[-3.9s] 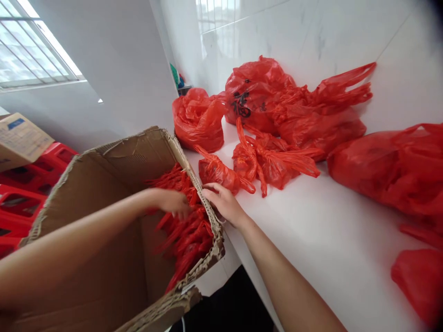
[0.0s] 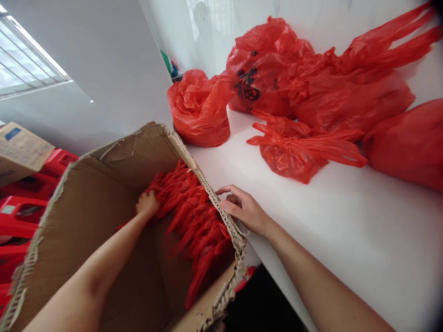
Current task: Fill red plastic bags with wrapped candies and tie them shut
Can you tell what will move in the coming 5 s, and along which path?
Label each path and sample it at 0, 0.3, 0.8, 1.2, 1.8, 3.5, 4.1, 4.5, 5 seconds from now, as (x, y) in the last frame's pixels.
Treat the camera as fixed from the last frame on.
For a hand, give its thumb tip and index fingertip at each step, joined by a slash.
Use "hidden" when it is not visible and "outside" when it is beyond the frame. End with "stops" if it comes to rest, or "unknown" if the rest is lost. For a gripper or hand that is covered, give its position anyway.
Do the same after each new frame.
small tied red plastic bag: (158, 198) (156, 198) (153, 197) (167, 209) stops
small tied red plastic bag: (294, 158) (294, 158) (294, 158) (294, 158) (213, 120) (165, 219) (165, 219) (165, 219) hidden
small tied red plastic bag: (280, 129) (280, 129) (280, 129) (280, 129) (280, 129) (280, 129) (280, 132) (133, 198) hidden

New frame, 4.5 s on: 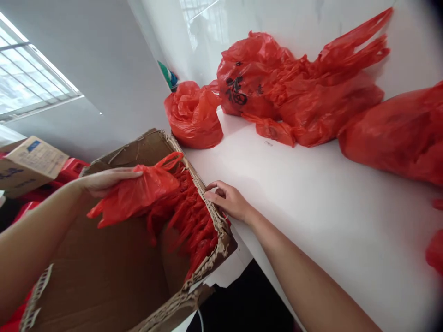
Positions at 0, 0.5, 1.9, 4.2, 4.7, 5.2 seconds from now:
small tied red plastic bag: (135, 194) hidden hidden (156, 234) (156, 234) hidden
small tied red plastic bag: (276, 131) (276, 131) (271, 142) hidden hidden hidden
right hand: (205, 195)/(206, 193) (205, 194)/(206, 193) (204, 193)/(206, 192) (205, 193)/(207, 193) (205, 193)/(207, 193) (230, 227)/(230, 222)

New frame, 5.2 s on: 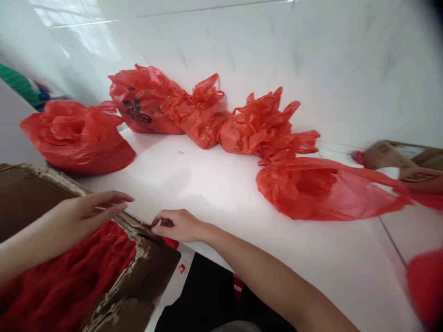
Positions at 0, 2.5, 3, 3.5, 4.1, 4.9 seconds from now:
loose red plastic bag: (311, 183) (327, 209) (282, 214) (289, 217) (323, 174) (346, 231)
right hand: (151, 231)/(152, 228) (325, 211)/(311, 204) (261, 230)/(258, 227) (277, 205)/(274, 195) (338, 189)/(332, 189) (401, 309)/outside

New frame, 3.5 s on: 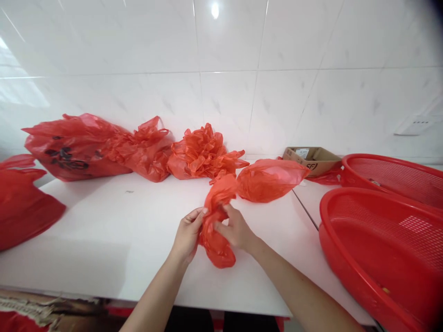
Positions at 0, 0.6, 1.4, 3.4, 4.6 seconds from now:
loose red plastic bag: (218, 226) (239, 183) (246, 222) (255, 262) (271, 273)
left hand: (208, 210)/(209, 211) (182, 205)/(180, 200) (211, 197)/(216, 195) (197, 229)/(203, 220) (208, 232)/(214, 225)
right hand: (213, 218)/(212, 211) (255, 192)/(250, 193) (287, 267)/(288, 291) unknown

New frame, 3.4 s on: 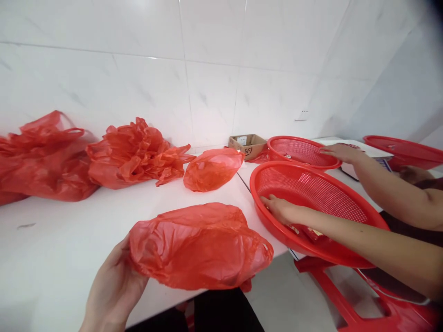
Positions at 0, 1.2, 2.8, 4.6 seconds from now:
loose red plastic bag: (201, 247) (212, 250) (199, 236) (189, 252)
small red wrapped candies: hidden (263, 179) (196, 247) (190, 250)
left hand: (137, 241)/(142, 228) (149, 238)/(153, 229) (159, 268)/(161, 267) (147, 282)/(142, 287)

